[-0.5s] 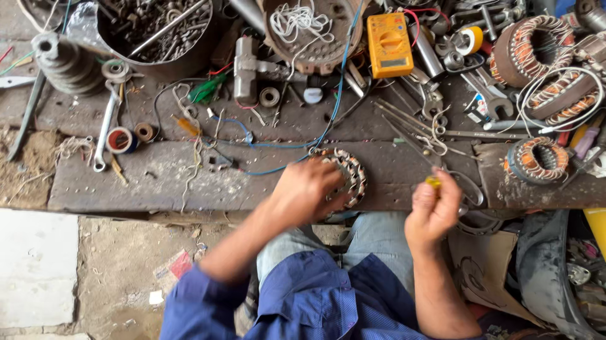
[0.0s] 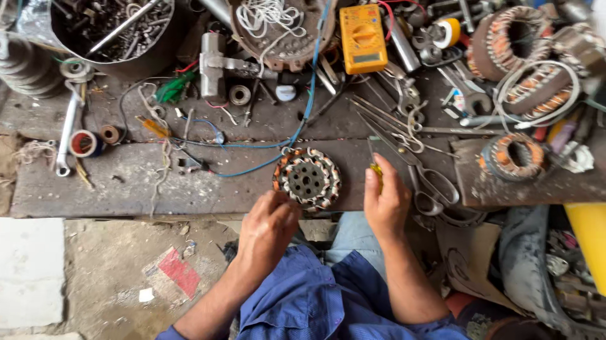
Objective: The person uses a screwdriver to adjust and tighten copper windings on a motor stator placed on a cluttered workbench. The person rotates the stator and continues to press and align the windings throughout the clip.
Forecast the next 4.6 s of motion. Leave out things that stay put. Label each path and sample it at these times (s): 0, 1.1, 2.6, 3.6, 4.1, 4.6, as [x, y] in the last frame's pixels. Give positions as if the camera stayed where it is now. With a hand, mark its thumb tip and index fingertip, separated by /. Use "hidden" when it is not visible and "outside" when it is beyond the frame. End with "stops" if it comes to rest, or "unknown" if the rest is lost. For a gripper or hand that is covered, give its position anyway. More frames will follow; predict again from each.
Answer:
yellow-handled screwdriver: [376, 169] [375, 174] [371, 174] [368, 172] [366, 171] [366, 176]
round flat copper-wound stator with perforated center: [308, 179] [302, 191] [302, 191] [311, 185] [310, 184] [306, 183]
left hand: [297, 215]/[296, 208] outside [280, 213]/[274, 199] [297, 204]/[294, 198] [293, 210]/[290, 205] [285, 202]/[282, 200]
right hand: [370, 170]/[377, 156] [369, 178]/[375, 163] [365, 177]/[369, 162] [362, 173]/[367, 160] [359, 172]/[364, 160] [358, 178]/[366, 168]

